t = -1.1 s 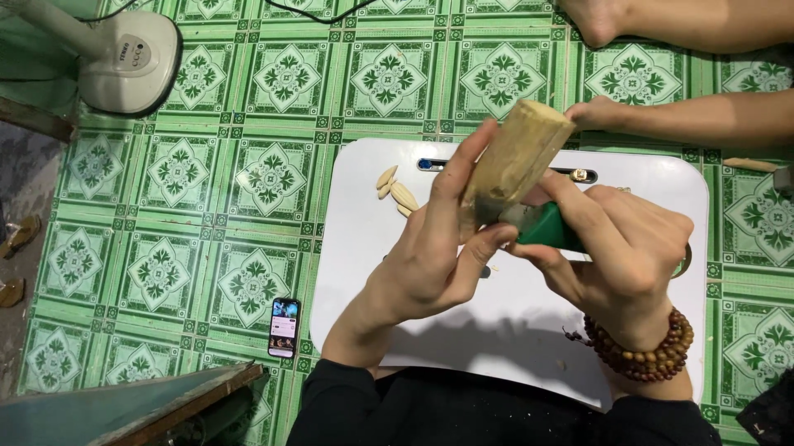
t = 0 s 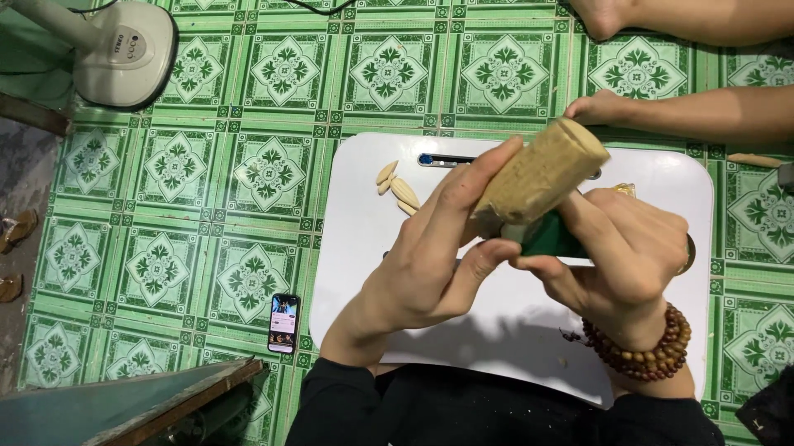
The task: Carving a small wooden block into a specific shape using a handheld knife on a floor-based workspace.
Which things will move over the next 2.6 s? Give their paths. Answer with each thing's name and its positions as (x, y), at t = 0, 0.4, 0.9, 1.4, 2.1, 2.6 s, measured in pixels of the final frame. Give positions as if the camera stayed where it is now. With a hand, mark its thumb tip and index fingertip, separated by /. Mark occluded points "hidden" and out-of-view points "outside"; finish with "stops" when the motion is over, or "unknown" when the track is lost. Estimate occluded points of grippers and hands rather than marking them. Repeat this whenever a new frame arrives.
cylindrical wooden block: (540, 177) (527, 168) (531, 160) (537, 158) (539, 147) (483, 200)
green-handled utility knife: (550, 237) (562, 228) (550, 228) (538, 233) (548, 230) (545, 261)
left hand: (511, 247)/(504, 149) (505, 257)/(499, 142) (515, 239)/(492, 143) (507, 232)/(494, 150) (481, 223)/(498, 126) (495, 293)/(471, 126)
right hand: (524, 261)/(552, 186) (539, 256)/(543, 196) (532, 259)/(546, 180) (518, 255)/(544, 177) (524, 257)/(540, 180) (520, 296)/(515, 228)

